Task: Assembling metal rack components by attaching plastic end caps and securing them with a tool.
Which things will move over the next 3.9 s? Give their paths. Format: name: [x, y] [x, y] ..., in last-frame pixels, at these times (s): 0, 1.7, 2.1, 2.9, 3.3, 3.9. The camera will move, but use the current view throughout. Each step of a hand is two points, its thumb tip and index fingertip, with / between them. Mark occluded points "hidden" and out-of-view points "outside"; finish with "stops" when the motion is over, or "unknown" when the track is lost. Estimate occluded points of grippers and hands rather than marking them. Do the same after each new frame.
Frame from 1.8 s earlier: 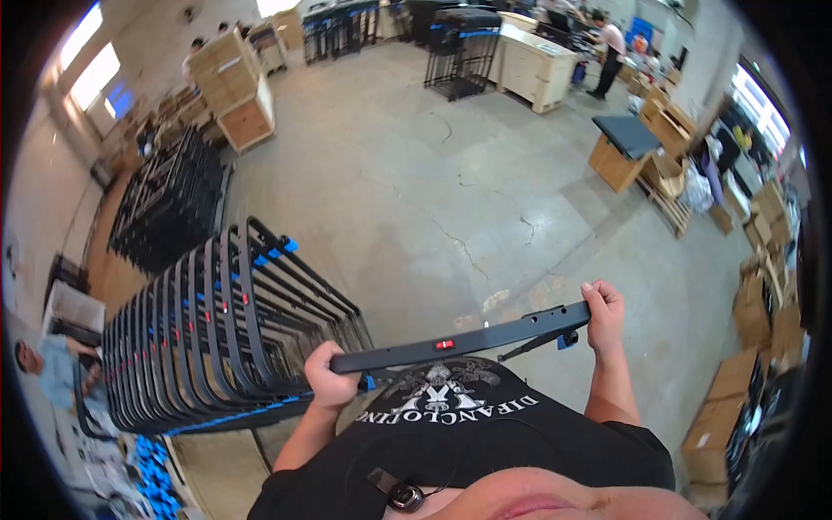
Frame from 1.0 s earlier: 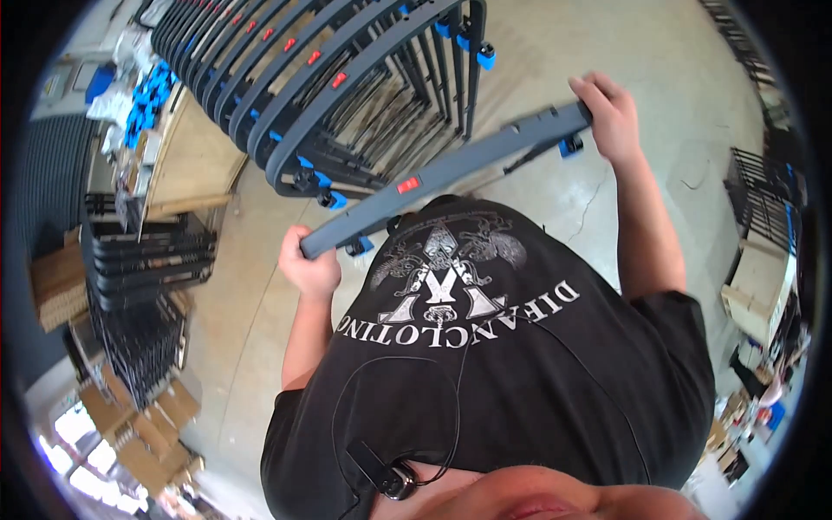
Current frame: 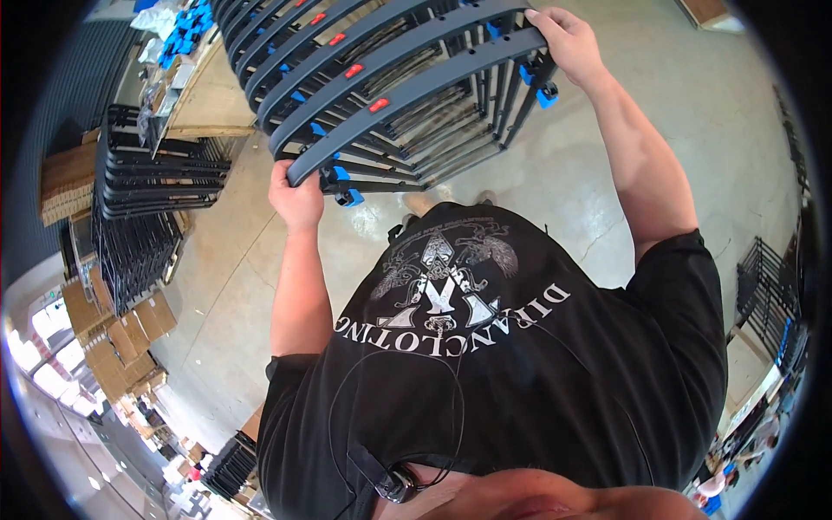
black metal frame with empty switch slot: hidden hidden hidden [103, 174] [99, 203] [119, 253]
left hand: [311, 164]/[302, 168] [247, 251]/[249, 254] [191, 235]/[194, 239] [103, 188]/[110, 195] [106, 216]/[108, 226] [137, 251]/[145, 252]
right hand: [530, 15]/[534, 30] [330, 146]/[336, 142] [257, 109]/[263, 107] [222, 126]/[230, 122] [209, 126]/[217, 123] [257, 95]/[266, 93]

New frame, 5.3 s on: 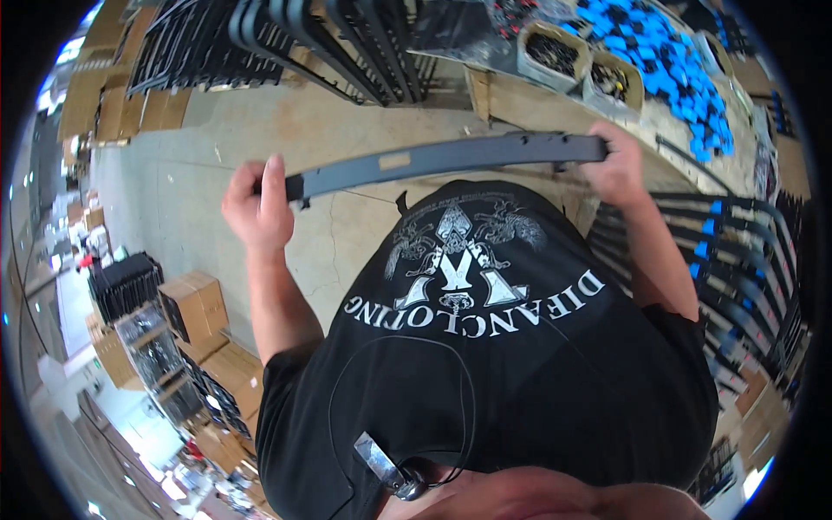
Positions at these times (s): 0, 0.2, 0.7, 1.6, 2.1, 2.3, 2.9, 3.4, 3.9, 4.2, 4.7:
black metal frame with empty switch slot: [449, 156] [550, 132] [613, 80] [603, 22] [624, 47] [630, 57] [610, 66] [620, 60] [620, 48] [619, 41] [615, 39]
yellow and black hand tool: hidden hidden hidden hidden hidden [617, 131] [661, 127] [667, 113] stops
left hand: [275, 160]/[276, 180] [377, 82]/[370, 100] [480, 7]/[463, 20] outside/[494, 1] outside outside outside outside outside stops
right hand: [578, 159]/[587, 146] [649, 176]/[659, 169] [681, 145]/[689, 144] [616, 130]/[625, 137] [610, 91]/[615, 85] [613, 164]/[620, 154] [658, 148]/[663, 143] [641, 163]/[647, 161] [593, 78]/[595, 78] [589, 79]/[590, 79] [618, 77]/[613, 76]

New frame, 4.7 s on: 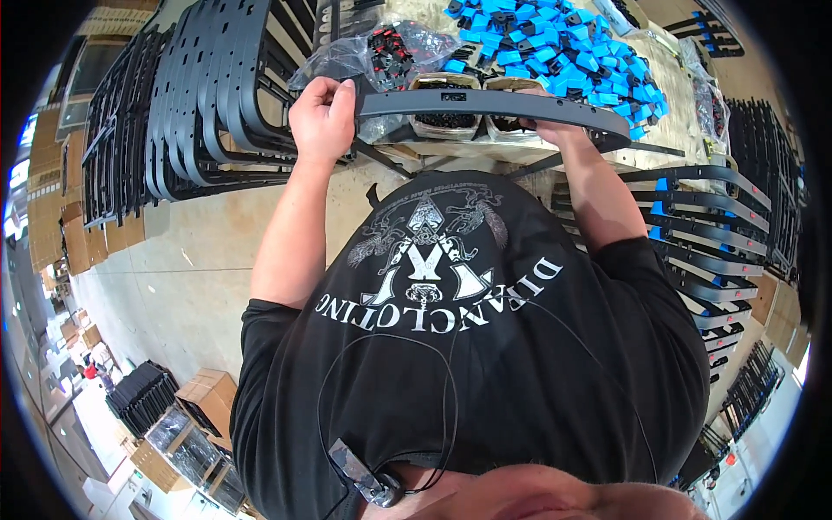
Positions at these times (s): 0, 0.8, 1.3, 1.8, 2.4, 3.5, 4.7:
blue and black plastic end cap: hidden hidden hidden hidden hidden [494, 48] [521, 183]
left hand: [352, 84]/[347, 95] [458, 114]/[458, 110] [455, 105]/[454, 105] [499, 126]/[497, 126] [405, 66]/[394, 61] [501, 67]/[488, 36] [525, 209]/[516, 180]
right hand: [523, 98]/[517, 98] [567, 190]/[569, 201] [565, 206]/[563, 212] [531, 147]/[528, 157] [535, 155]/[543, 177] [591, 239]/[591, 253] [544, 171]/[533, 180]

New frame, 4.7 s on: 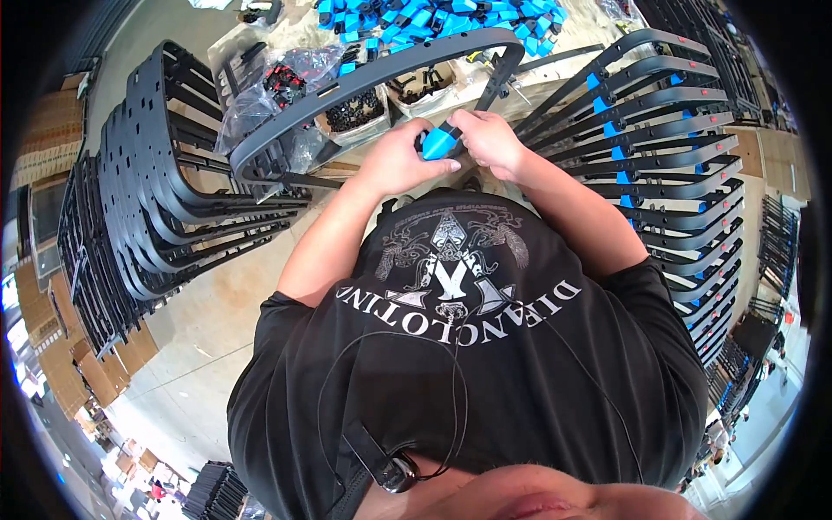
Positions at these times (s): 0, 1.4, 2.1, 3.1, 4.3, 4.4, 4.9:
blue and black plastic end cap: [438, 142] [497, 122] [499, 115] [502, 113] [502, 113] [502, 114] [493, 101]
blue and black plastic end cap: hidden [487, 149] [492, 141] [490, 142] [494, 143] [493, 143] [465, 160]
left hand: [452, 162]/[434, 141] [503, 119]/[498, 122] [502, 109]/[499, 106] [507, 112]/[502, 116] [510, 110]/[507, 112] [510, 113]/[506, 113] [480, 130]/[474, 131]
right hand: [453, 119]/[451, 134] [510, 93]/[504, 94] [505, 90]/[496, 91] [494, 81]/[489, 99] [502, 84]/[503, 95] [500, 85]/[502, 96] [532, 92]/[528, 97]

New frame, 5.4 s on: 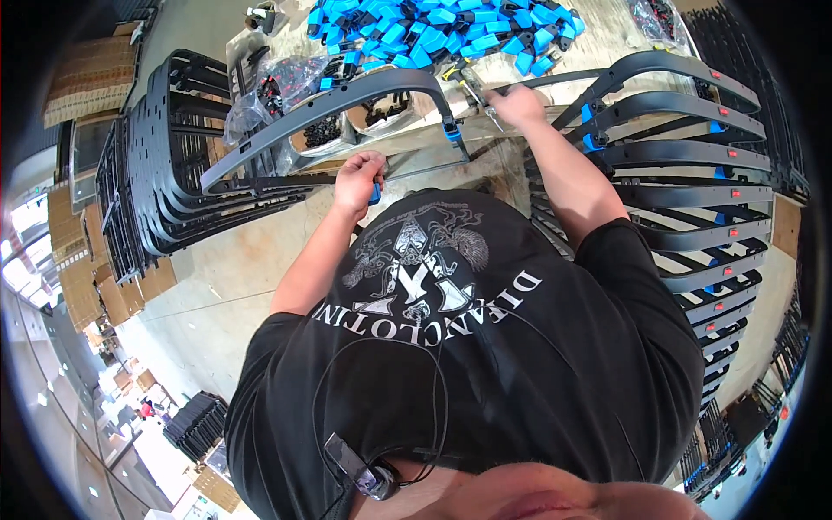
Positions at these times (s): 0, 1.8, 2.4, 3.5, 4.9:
black metal frame with empty switch slot: [322, 105] [322, 105] [322, 105] [323, 81] [321, 83]
blue and black plastic end cap: [374, 192] [317, 230] hidden hidden hidden
short flat black metal bar: hidden hidden [257, 165] [503, 161] hidden
left hand: [383, 156]/[384, 158] [312, 201]/[314, 203] [265, 185]/[269, 188] [282, 86]/[272, 86] [298, 57]/[291, 58]
right hand: [491, 99]/[512, 103] [489, 98]/[515, 96] [523, 220]/[534, 221] [496, 172]/[495, 182] [480, 164]/[485, 176]

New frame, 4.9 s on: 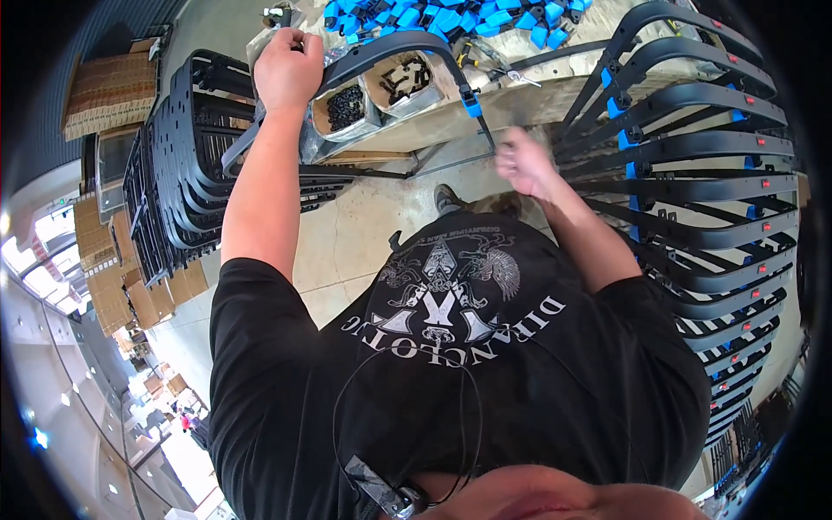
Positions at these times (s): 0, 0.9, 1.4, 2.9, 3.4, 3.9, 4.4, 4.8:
black metal frame with empty switch slot: [338, 69] [339, 70] [341, 69] [335, 70] [336, 68] [315, 88] stops
short flat black metal bar: hidden hidden [485, 94] [523, 86] [530, 115] [457, 164] [309, 197] [284, 162]
left hand: [312, 36]/[306, 40] [315, 36]/[309, 39] [317, 37]/[308, 40] [310, 40]/[301, 43] [318, 33]/[310, 35] [333, 138]/[328, 138] [327, 200]/[336, 206] [296, 177]/[296, 181]
right hand: [505, 135]/[511, 146] [517, 127]/[513, 132] [488, 125]/[492, 135] [512, 118]/[512, 127] [519, 148]/[521, 159] [478, 190]/[495, 195] [386, 169]/[415, 159] [490, 185]/[498, 183]

